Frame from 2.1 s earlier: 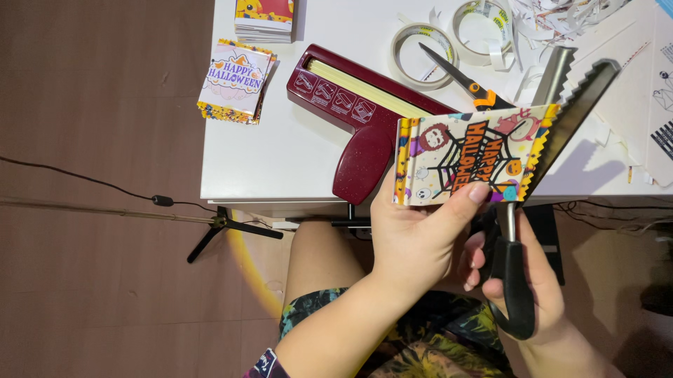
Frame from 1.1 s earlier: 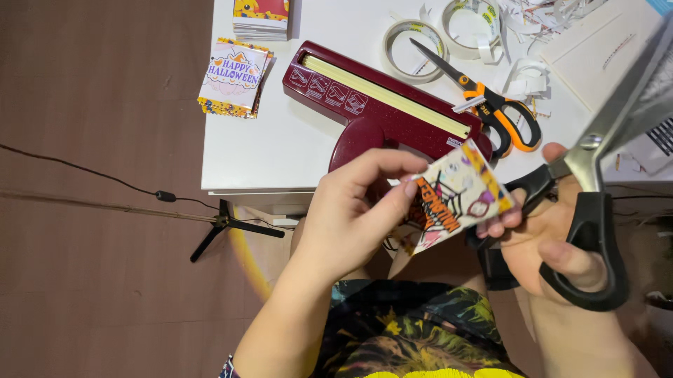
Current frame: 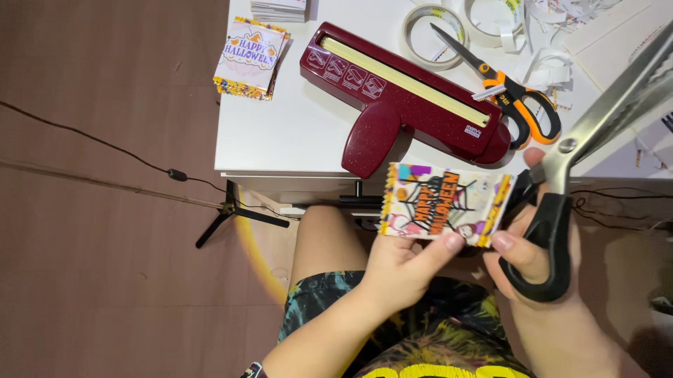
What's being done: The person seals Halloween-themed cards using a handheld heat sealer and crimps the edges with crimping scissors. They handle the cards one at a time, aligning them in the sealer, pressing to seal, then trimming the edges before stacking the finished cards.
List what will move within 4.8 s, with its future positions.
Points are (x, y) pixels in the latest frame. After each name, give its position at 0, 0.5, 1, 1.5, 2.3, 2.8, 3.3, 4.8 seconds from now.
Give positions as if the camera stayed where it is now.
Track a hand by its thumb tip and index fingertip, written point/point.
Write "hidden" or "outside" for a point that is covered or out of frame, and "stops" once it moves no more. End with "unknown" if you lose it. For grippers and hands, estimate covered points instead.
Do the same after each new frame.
spiderweb Happy Halloween card: (444, 205) (390, 170) (400, 178) (400, 182) (407, 188) (407, 190) (419, 176) (440, 203)
black-handled crimping scissors: (559, 158) (455, 233) (457, 238) (455, 240) (458, 245) (458, 245) (461, 247) (482, 246)
left hand: (458, 240)/(465, 219) (424, 200)/(423, 181) (427, 207)/(435, 211) (427, 213)/(435, 196) (427, 218)/(433, 203) (430, 218)/(439, 198) (433, 211)/(442, 197) (451, 232)/(462, 212)
right hand: (500, 239)/(526, 151) (508, 304)/(444, 227) (466, 349)/(440, 223) (457, 336)/(438, 229) (440, 321)/(453, 236) (433, 313)/(451, 232) (454, 346)/(441, 247) (458, 322)/(452, 237)

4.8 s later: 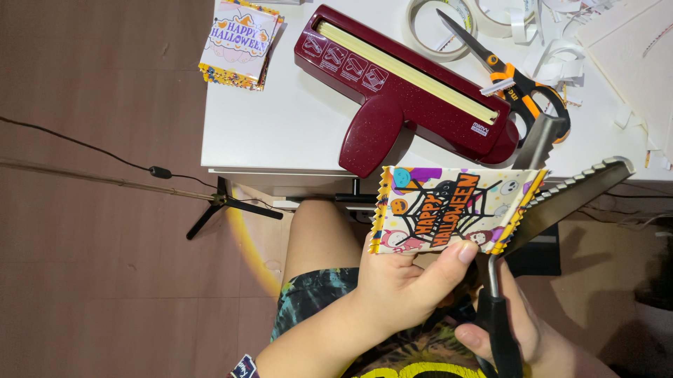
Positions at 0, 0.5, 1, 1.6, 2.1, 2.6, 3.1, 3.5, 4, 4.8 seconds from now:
spiderweb Happy Halloween card: (454, 210) (463, 204) (469, 164) (435, 196) (449, 242) (465, 275) (452, 289) (438, 290) (442, 279) (446, 290)
black-handled crimping scissors: (497, 257) (501, 250) (534, 191) (593, 89) stops
left hand: (466, 243)/(477, 220) (477, 238)/(487, 221) (481, 205)/(488, 186) (449, 243)/(457, 216) (449, 269)/(445, 253) (456, 338)/(454, 254) outside/(463, 244) (461, 365)/(460, 249) (427, 282)/(431, 254) (426, 298)/(432, 267)
right hand: (463, 331)/(458, 241) (463, 316)/(470, 233) (484, 252)/(499, 190) (578, 145)/(593, 109) (467, 306)/(509, 194) (440, 321)/(478, 212) (434, 323)/(475, 227) (438, 322)/(467, 231) (421, 318)/(450, 223) (430, 328)/(454, 238)

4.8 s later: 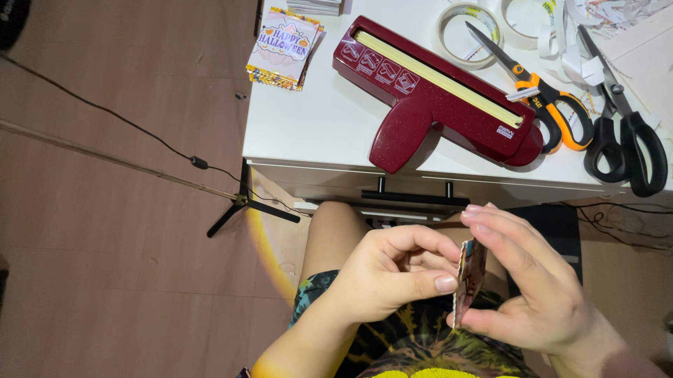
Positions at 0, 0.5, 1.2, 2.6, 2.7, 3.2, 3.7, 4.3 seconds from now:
spiderweb Happy Halloween card: (468, 279) (470, 281) (471, 277) (483, 243) (486, 244) (483, 244) (474, 260) (458, 261)
left hand: (449, 285)/(455, 258) (451, 285)/(457, 258) (449, 286)/(456, 255) (437, 256)/(453, 246) (440, 255)/(453, 247) (441, 256)/(457, 249) (453, 267)/(467, 249) (448, 269)/(452, 242)
right hand: (451, 316)/(478, 229) (458, 323)/(478, 230) (459, 314)/(478, 228) (461, 268)/(456, 231) (465, 268)/(459, 232) (461, 269)/(453, 236) (463, 283)/(458, 244) (473, 295)/(479, 226)

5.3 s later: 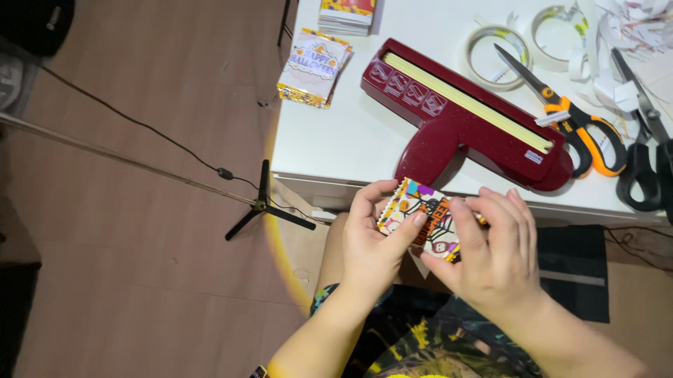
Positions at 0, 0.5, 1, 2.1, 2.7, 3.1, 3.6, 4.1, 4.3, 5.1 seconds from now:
spiderweb Happy Halloween card: (429, 219) (376, 170) (312, 48) (315, 50) (299, 60) (323, 71) hidden hidden hidden hidden
maroon handheld sealer: (462, 116) (462, 116) (463, 110) outside outside outside stops
stack of crimped Halloween cards: (313, 68) (313, 68) (313, 68) (315, 63) (304, 71) (324, 80) (392, 116) (389, 106) (397, 113) (413, 132)
left hand: (419, 217)/(397, 188) (384, 192)/(343, 154) (305, 55)/(285, 26) (331, 81)/(286, 46) (303, 91)/(278, 72) (312, 110)/(302, 70) (363, 141)/(356, 79) (381, 135)/(334, 64) (370, 140)/(363, 77) (384, 114)/(399, 85)
right hand: (420, 245)/(458, 201) (378, 221)/(424, 162) (444, 183)/(408, 147) (660, 75)/(650, 31) unknown

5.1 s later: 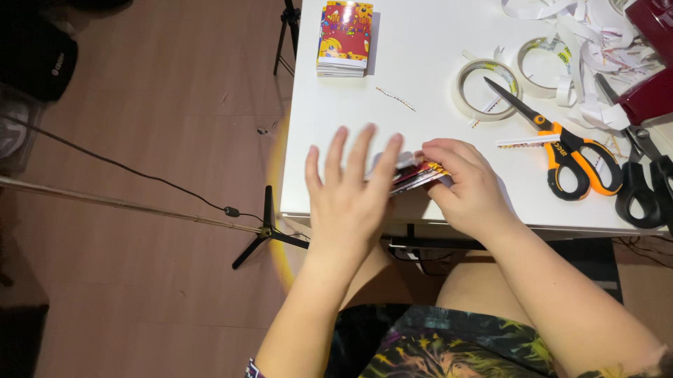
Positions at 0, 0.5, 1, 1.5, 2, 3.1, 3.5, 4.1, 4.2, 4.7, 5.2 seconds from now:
spiderweb Happy Halloween card: hidden (433, 148) (435, 150) (438, 151) (437, 153) (333, 108) stops
stack of crimped Halloween cards: (415, 174) (433, 143) (437, 155) (438, 146) (435, 144) (334, 111) stops
red and yellow Halloween card: (345, 34) (345, 34) (345, 34) (345, 34) (345, 34) (345, 34) (345, 34) (349, 11) (341, 9) (400, 59) (440, 152)
left hand: (386, 162)/(399, 137) (415, 160)/(403, 139) (420, 181)/(407, 134) (415, 169)/(411, 137) (420, 168)/(409, 136) (273, 112)/(266, 95) (341, 65)/(332, 43) (358, 34)/(338, 23) (339, 29)/(330, 20) (363, 85)/(353, 50) (428, 176)/(427, 150)
right hand: (431, 180)/(424, 156) (440, 153)/(432, 134) (443, 170)/(459, 123) (441, 163)/(451, 123) (439, 169)/(455, 118) (378, 164)/(393, 114) (444, 141)/(459, 116) (450, 139)/(471, 113) (448, 139)/(470, 113) (464, 128)/(475, 104) (458, 155)/(430, 144)

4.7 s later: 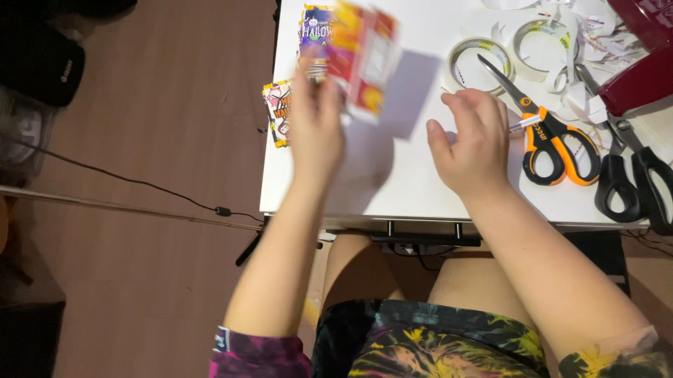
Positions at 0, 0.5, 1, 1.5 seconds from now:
red and yellow Halloween card: (361, 57) (411, 147) (412, 146) (429, 145)
left hand: (330, 84)/(318, 49) (402, 171)/(401, 146) (396, 165)/(381, 140) (439, 178)/(440, 159)
right hand: (434, 123)/(445, 98) (430, 150)/(402, 139) (420, 177)/(432, 162) (452, 156)/(448, 146)

